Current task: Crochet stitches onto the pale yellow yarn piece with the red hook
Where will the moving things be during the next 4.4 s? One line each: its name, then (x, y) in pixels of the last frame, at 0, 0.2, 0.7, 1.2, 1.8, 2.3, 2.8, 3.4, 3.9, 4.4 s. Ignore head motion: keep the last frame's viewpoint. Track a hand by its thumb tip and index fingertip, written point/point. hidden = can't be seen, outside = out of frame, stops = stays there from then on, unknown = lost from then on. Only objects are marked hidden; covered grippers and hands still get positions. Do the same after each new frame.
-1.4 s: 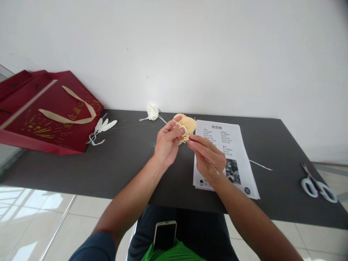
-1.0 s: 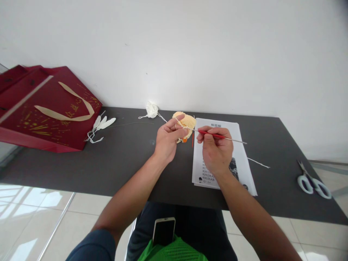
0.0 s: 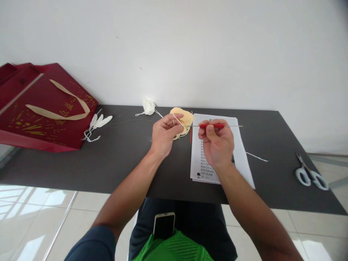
red crochet hook: (212, 125) (207, 125) (204, 126) (202, 131) (202, 131) (204, 128) (201, 142) (208, 128) (210, 127) (215, 126)
left hand: (185, 128)/(183, 117) (185, 126)/(182, 121) (185, 127)/(182, 113) (186, 123)/(179, 110) (186, 123)/(178, 109) (187, 124)/(178, 107) (184, 122)/(181, 111) stops
right hand: (208, 124)/(213, 124) (206, 122)/(207, 123) (201, 123)/(203, 124) (197, 129)/(195, 125) (196, 129)/(195, 124) (201, 125)/(199, 123) (190, 138)/(190, 129) (202, 126)/(204, 125) (207, 125)/(209, 125) (211, 124)/(216, 124)

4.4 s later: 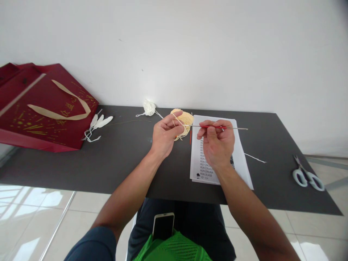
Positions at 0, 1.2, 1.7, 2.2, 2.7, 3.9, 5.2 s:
red crochet hook: (214, 127) (211, 127) (211, 128) (203, 127) (202, 129) (209, 129) (199, 144)
pale yellow crochet piece: (183, 130) (181, 135) (180, 137) (183, 130) (185, 129) (184, 129) (180, 127)
left hand: (186, 128)/(183, 113) (185, 136)/(189, 126) (182, 138)/(188, 130) (187, 130)/(187, 125) (190, 132)/(190, 123) (188, 130)/(184, 115) (182, 125)/(176, 116)
right hand: (211, 125)/(215, 125) (209, 125)/(214, 126) (209, 127)/(214, 127) (202, 123)/(203, 127) (198, 127)/(199, 127) (204, 126)/(207, 128) (188, 142)/(190, 136)

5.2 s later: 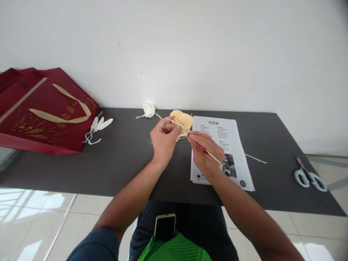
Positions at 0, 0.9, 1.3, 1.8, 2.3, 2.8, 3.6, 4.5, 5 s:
red crochet hook: (199, 146) (209, 137) (215, 132) (215, 129) (205, 129) (204, 130) (199, 142) (210, 126) (212, 128)
left hand: (182, 126)/(175, 118) (185, 130)/(180, 118) (184, 132)/(186, 119) (185, 134)/(187, 125) (186, 131)/(185, 125) (186, 130)/(184, 116) (184, 124)/(180, 115) (187, 130)/(184, 117) (185, 132)/(185, 121)
right hand: (188, 143)/(189, 138) (198, 135)/(203, 133) (203, 130)/(211, 130) (206, 129)/(213, 128) (200, 126)/(202, 127) (200, 128)/(203, 127) (189, 138)/(190, 132) (204, 126)/(209, 126) (203, 128)/(209, 127)

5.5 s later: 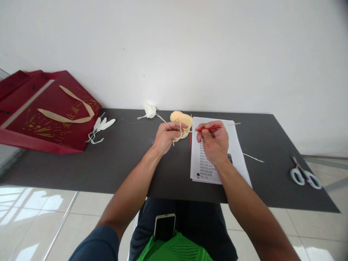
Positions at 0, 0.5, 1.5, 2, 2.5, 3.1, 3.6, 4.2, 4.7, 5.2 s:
red crochet hook: (210, 128) (207, 126) (199, 131) (201, 130) (206, 130) (209, 131) (203, 138) (198, 145) (208, 133) (210, 130)
left hand: (183, 135)/(187, 128) (185, 133)/(185, 130) (188, 131)/(184, 115) (186, 130)/(184, 117) (184, 130)/(183, 118) (183, 130)/(182, 118) (182, 128)/(178, 118) (184, 126)/(181, 117) (188, 131)/(184, 120) (184, 132)/(184, 119)
right hand: (202, 129)/(208, 128) (203, 126)/(206, 126) (194, 129)/(196, 128) (197, 127)/(198, 128) (199, 128)/(204, 129) (200, 130)/(206, 129) (194, 136)/(196, 134) (190, 140)/(186, 136) (198, 131)/(203, 130) (200, 130)/(206, 129)

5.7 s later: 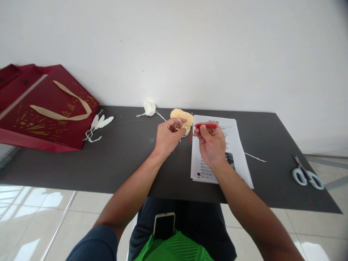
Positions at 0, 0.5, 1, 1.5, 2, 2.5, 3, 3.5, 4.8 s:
red crochet hook: (207, 125) (205, 126) (199, 143) (204, 129) (212, 127) (213, 128) (211, 128) (208, 126) (202, 127)
pale yellow crochet piece: (182, 128) (182, 128) (183, 130) (183, 130) (183, 130) (181, 133) (180, 135) (181, 135) (185, 128)
left hand: (187, 129)/(187, 121) (187, 127)/(185, 116) (186, 124)/(181, 112) (187, 128)/(185, 116) (187, 129)/(185, 116) (185, 132)/(187, 123) (183, 136)/(187, 129) (184, 134)/(186, 130) (188, 130)/(187, 118)
right hand: (201, 124)/(204, 124) (200, 124)/(202, 124) (189, 140)/(189, 133) (199, 128)/(201, 126) (205, 126)/(209, 126) (203, 128)/(209, 127) (205, 128)/(209, 128) (205, 126)/(208, 125) (200, 126)/(201, 125)

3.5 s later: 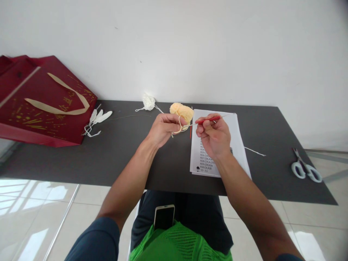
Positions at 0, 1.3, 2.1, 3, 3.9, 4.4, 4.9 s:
red crochet hook: (208, 120) (202, 121) (212, 123) (204, 132) (206, 125) (208, 128) (213, 123)
pale yellow crochet piece: (180, 128) (185, 122) (182, 122) stops
left hand: (184, 128)/(185, 123) (187, 124)/(187, 112) (185, 123)/(184, 111) (181, 120)/(179, 111) (186, 120)/(185, 110) (180, 123)/(184, 116) (183, 124)/(185, 115)
right hand: (205, 119)/(208, 119) (200, 119)/(201, 119) (205, 121)/(211, 121) (195, 130)/(196, 127) (198, 124)/(200, 121) (199, 126)/(202, 125) (204, 121)/(210, 121)

